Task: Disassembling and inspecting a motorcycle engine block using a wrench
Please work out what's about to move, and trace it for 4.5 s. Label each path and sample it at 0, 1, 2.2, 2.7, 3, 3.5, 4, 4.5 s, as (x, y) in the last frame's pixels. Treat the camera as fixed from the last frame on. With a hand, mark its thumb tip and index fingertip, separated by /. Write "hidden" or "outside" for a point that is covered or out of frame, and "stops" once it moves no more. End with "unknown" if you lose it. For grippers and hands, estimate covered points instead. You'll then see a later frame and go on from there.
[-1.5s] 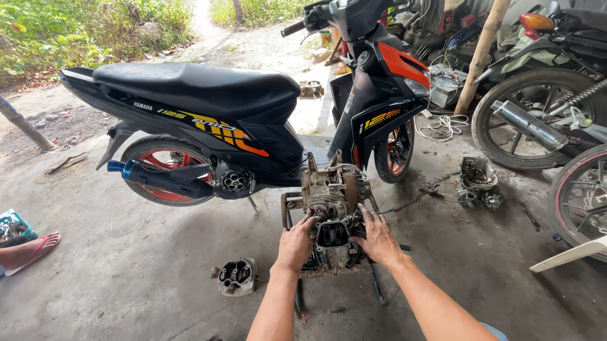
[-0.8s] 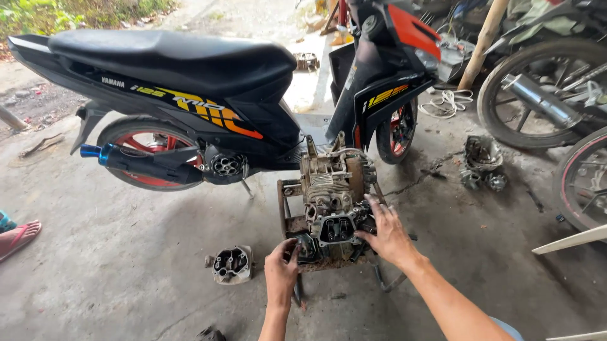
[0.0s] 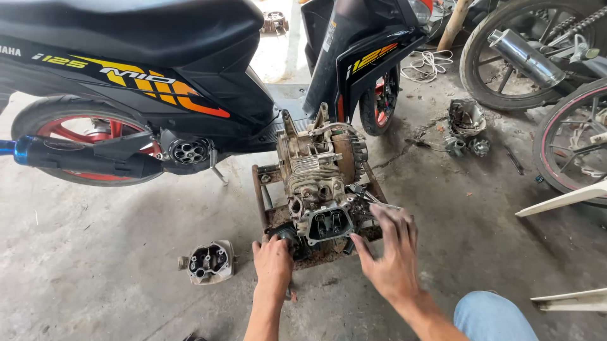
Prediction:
handful of small dark engine parts: hidden (275, 248) (281, 245) (284, 244) (282, 240) (313, 275) (332, 312) (315, 296)
left hand: (284, 254)/(287, 253) (276, 244)/(274, 236) (282, 242)/(281, 232) (282, 242)/(283, 234) (281, 239)/(281, 230) (298, 269)/(307, 267) (318, 293)/(333, 294) (304, 277)/(315, 281)
right hand: (351, 236)/(374, 207) (298, 242)/(301, 252) (302, 257)/(297, 250) (294, 246)/(296, 259) (334, 252)/(307, 238) (315, 279)/(311, 268) (334, 326)/(323, 312) (336, 258)/(341, 246)

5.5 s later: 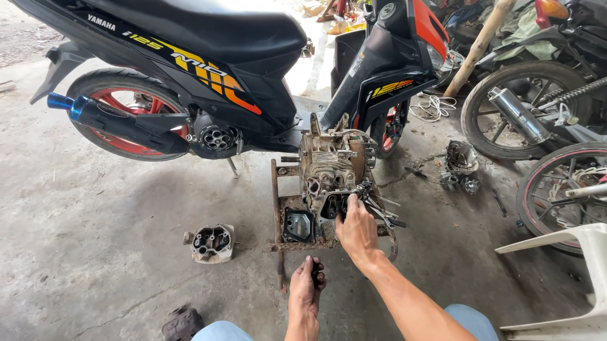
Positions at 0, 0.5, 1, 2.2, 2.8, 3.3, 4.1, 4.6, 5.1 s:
right hand: (341, 217)/(350, 204) (330, 215)/(339, 202) (329, 213)/(343, 202) (343, 213)/(348, 201) (341, 218)/(353, 208) (342, 212)/(351, 203) (340, 218)/(351, 209) stops

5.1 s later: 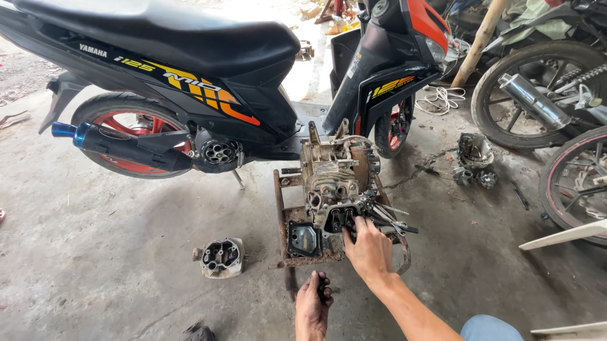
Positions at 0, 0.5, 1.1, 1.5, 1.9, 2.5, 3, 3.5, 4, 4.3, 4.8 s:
left hand: (313, 273)/(322, 277) (303, 254)/(313, 262) (300, 246)/(297, 250) (311, 257)/(310, 252) (338, 233)/(336, 225) (335, 237)/(333, 233) (333, 241)/(330, 213) (341, 247)/(331, 214) (355, 235)/(328, 204) (362, 236)/(333, 212) (357, 237)/(335, 212)
right hand: (346, 232)/(356, 224) (345, 228)/(350, 219) (348, 235)/(352, 227) (348, 234)/(355, 230) (348, 231)/(354, 229) (347, 233)/(352, 219) (356, 221)/(353, 206) (356, 217)/(351, 202) (378, 176)/(383, 174) (363, 168)/(375, 147) (376, 187)/(366, 167)

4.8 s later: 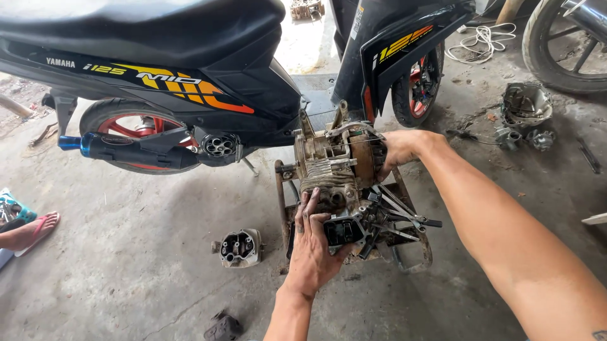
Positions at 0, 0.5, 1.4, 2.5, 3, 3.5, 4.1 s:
right hand: (383, 179)/(373, 154) (385, 177)/(393, 161) (393, 172)/(380, 143) (400, 175)/(383, 133) (395, 168)/(386, 133) (395, 170)/(388, 158) (391, 161)/(382, 134)

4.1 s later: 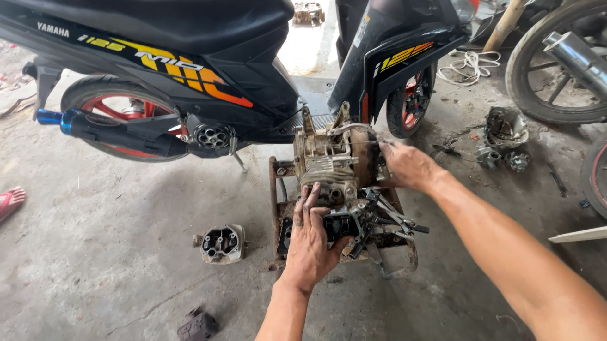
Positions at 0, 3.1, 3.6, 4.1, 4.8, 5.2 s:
right hand: (389, 165)/(382, 139) (382, 145)/(380, 148) (383, 143)/(376, 137) (383, 145)/(380, 150) (382, 138)/(383, 150) (386, 143)/(378, 143)

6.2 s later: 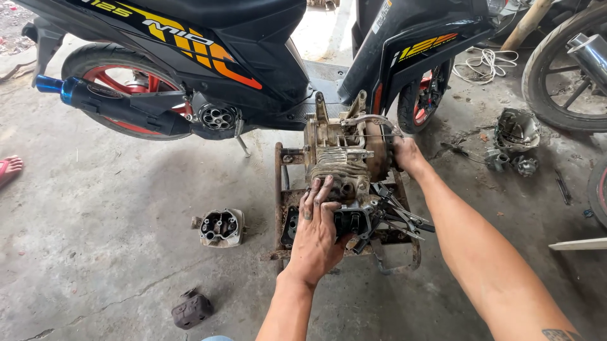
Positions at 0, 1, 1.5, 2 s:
right hand: (396, 136)/(392, 154) (396, 135)/(397, 155) (399, 139)/(390, 137) (397, 134)/(395, 152)

